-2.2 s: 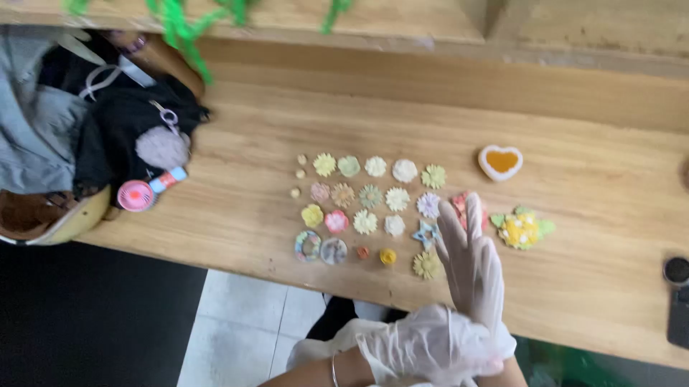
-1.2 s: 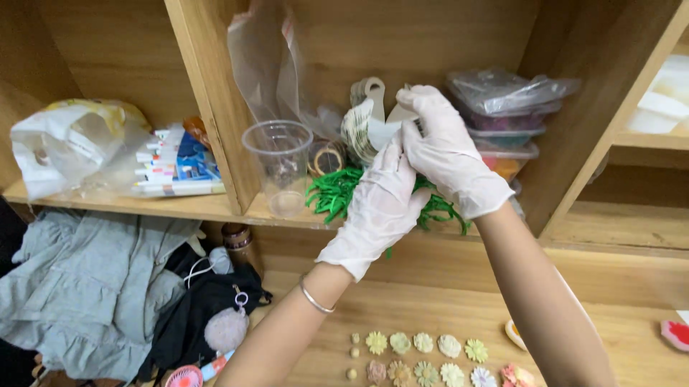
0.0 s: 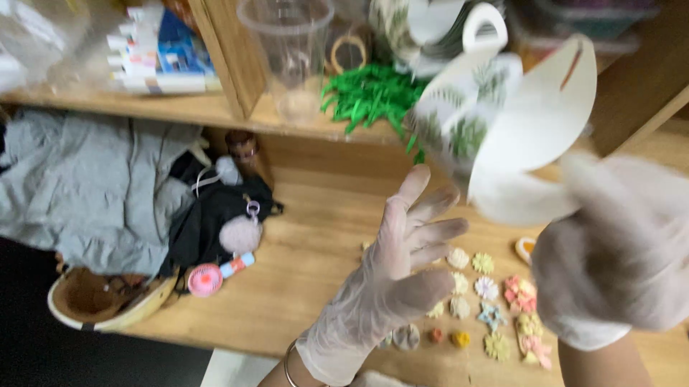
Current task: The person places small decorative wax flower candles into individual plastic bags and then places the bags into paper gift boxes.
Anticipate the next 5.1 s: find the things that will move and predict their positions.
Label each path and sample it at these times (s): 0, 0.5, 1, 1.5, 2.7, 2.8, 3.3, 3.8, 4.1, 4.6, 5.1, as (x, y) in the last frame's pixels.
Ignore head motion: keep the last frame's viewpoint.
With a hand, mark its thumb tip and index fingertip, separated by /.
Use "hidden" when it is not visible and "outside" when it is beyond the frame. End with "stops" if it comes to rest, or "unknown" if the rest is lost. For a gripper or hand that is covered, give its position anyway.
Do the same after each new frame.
leaf-print paper gift box: (501, 134) (334, 297) (345, 292) stops
left hand: (459, 261)/(429, 180) (326, 306)/(317, 295) (328, 313)/(293, 315) (338, 304)/(351, 295) (396, 313)/(389, 296) (391, 291)/(379, 274) (479, 292)/(467, 272) (504, 152)/(504, 122) (483, 49)/(492, 28) (477, 61)/(488, 34) (506, 95)/(505, 52)
right hand: (570, 193)/(575, 170) (391, 379)/(388, 350) (412, 335)/(407, 320) (364, 321)/(349, 305) (471, 303)/(458, 303) (479, 298)/(466, 298) (514, 295)/(500, 295) (561, 178)/(568, 155) (497, 50)/(501, 32) (486, 64)/(485, 55) (614, 104)/(628, 102)

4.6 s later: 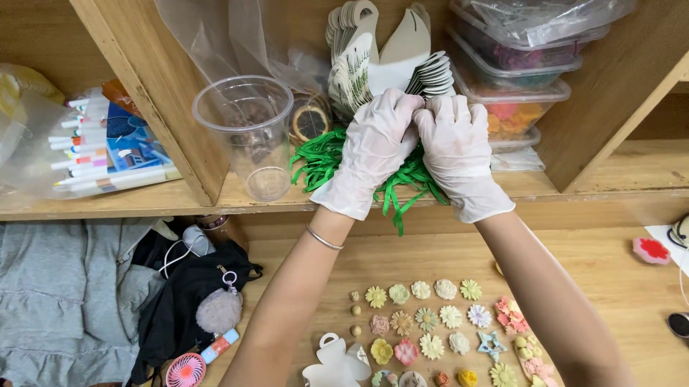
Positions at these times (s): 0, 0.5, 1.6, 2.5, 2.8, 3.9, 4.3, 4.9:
small printed plastic bag: hidden (486, 160) (412, 333) (390, 378) (374, 366) (376, 379) (377, 369) (385, 361)
left hand: (415, 126)/(419, 103) (447, 169)/(435, 137) (407, 364)/(400, 333) (385, 372)/(392, 345) (375, 342)/(377, 340) (373, 344)/(379, 337) (370, 345)/(373, 356) (385, 344)/(391, 335)
right hand: (424, 126)/(422, 119) (549, 166)/(560, 165) (424, 342)/(434, 329) (401, 352)/(387, 322) (381, 368)/(380, 323) (375, 369)/(375, 346) (383, 365)/(379, 335) (385, 373)/(388, 361)

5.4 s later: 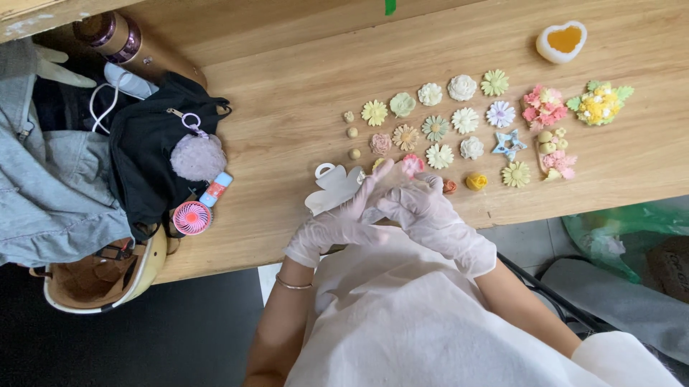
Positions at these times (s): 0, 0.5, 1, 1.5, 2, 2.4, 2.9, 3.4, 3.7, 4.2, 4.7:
small printed plastic bag: (375, 204) (377, 205) (375, 209) (365, 212) (380, 213) (386, 201) (373, 203) (372, 200) (372, 199) (369, 190) (371, 188)
pale green wax flower candle: (402, 104) (402, 104) (402, 104) (402, 104) (422, 106) (434, 131) (428, 136) (426, 120) (421, 123) (416, 139) (391, 170)
left hand: (386, 242)/(387, 161) (385, 246)/(388, 169) (384, 244)/(378, 186) (386, 239)/(354, 183) (401, 240)/(369, 183) (401, 229)/(386, 173) (381, 234)/(370, 173) (380, 232)/(362, 173) (381, 230)/(365, 174) (381, 221)/(357, 157) (389, 214)/(360, 149)
right hand: (385, 212)/(383, 207) (391, 240)/(382, 226) (408, 224)/(392, 219) (412, 128)/(419, 84) (410, 121)/(423, 87) (419, 159)/(433, 107) (424, 158)/(423, 116) (457, 107)/(392, 117) (451, 109)/(391, 121) (406, 161)/(409, 122) (389, 194)/(391, 153)

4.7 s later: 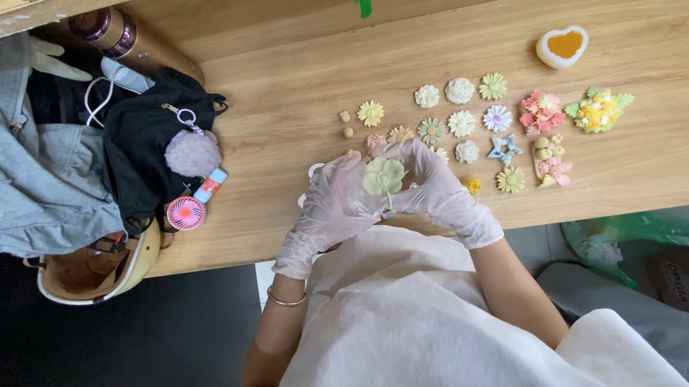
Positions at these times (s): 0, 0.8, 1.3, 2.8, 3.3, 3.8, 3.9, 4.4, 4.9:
small printed plastic bag: (364, 193) (382, 190) (380, 180) (396, 175) (388, 171) (383, 161) (384, 163) (389, 175) (387, 178)
pale green wax flower candle: (383, 176) (383, 182) (390, 161) (395, 185) (386, 183) (381, 174) (379, 174) (382, 185) (382, 187)
left hand: (382, 220)/(354, 155) (383, 222)/(368, 154) (368, 178)/(366, 165) (377, 164)/(387, 158) (359, 156)/(368, 150) (347, 151)/(354, 139) (352, 147)/(360, 142) (366, 160)/(372, 155) (367, 162)/(376, 157)
right hand: (382, 200)/(385, 160) (388, 191)/(392, 173) (402, 173)/(404, 145) (434, 146)/(441, 122) (419, 165)/(434, 115) (417, 157)/(424, 134) (422, 149)/(434, 115) (410, 157)/(412, 146) (419, 159)/(411, 133)

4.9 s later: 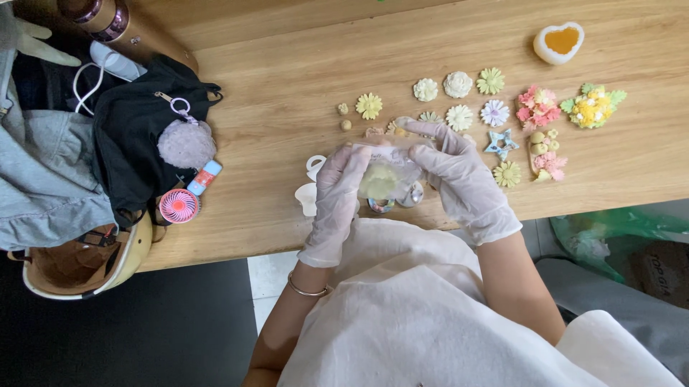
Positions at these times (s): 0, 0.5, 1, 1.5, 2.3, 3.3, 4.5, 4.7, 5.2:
leaf-print paper gift box: (311, 189) (311, 189) (311, 189) (311, 189) (311, 189) (311, 189) (311, 189) (265, 194) (274, 186)
small printed plastic bag: (385, 171) (380, 168) (382, 165) (392, 152) (399, 170) (372, 195) (336, 190) (341, 191) (327, 187)
pale green wax flower candle: (380, 181) (374, 175) (375, 172) (390, 159) (397, 182) (373, 202) (336, 192) (341, 193) (327, 189)
left hand: (365, 155)/(374, 149) (352, 151)/(358, 146) (356, 153)/(361, 145) (351, 156)/(301, 132) (406, 198)/(396, 143) (374, 213)/(357, 174) (311, 198)/(285, 177) (322, 192)/(297, 157) (326, 190)/(309, 162)
right hand: (418, 152)/(410, 125) (414, 152)/(415, 127) (412, 151)/(419, 134) (426, 141)/(433, 141) (416, 153)/(412, 146) (391, 177)/(391, 168) (323, 190)/(328, 189) (329, 189)/(340, 188) (338, 216)/(338, 186)

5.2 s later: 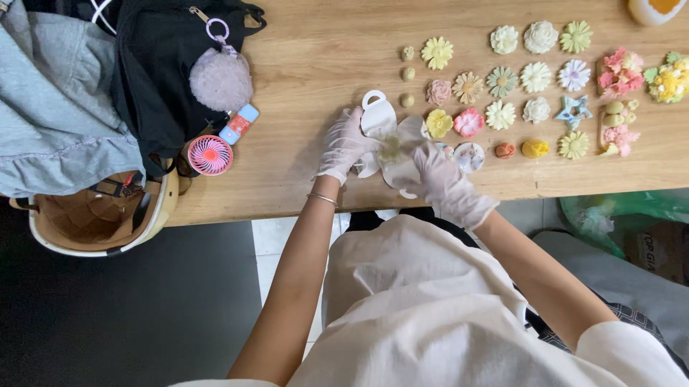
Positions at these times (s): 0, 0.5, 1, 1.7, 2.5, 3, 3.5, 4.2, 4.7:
leaf-print paper gift box: (390, 146) (382, 137) (376, 143) (376, 141) (387, 154) (387, 153) (391, 152) (386, 152) (373, 153)
left hand: (382, 149)/(364, 114) (385, 138)/(365, 113) (377, 134)/(371, 121) (371, 150)/(364, 126) (387, 151)/(381, 144) (381, 151)/(377, 145) (386, 158)/(384, 149) (382, 153)/(376, 142) (371, 146)/(366, 147)
right hand: (401, 179)/(404, 146) (399, 151)/(390, 131) (387, 138)/(380, 134) (383, 133)/(382, 121) (391, 154)/(388, 133) (397, 159)/(394, 147) (404, 161)/(403, 134) (389, 158)/(386, 145) (379, 158)/(380, 152)

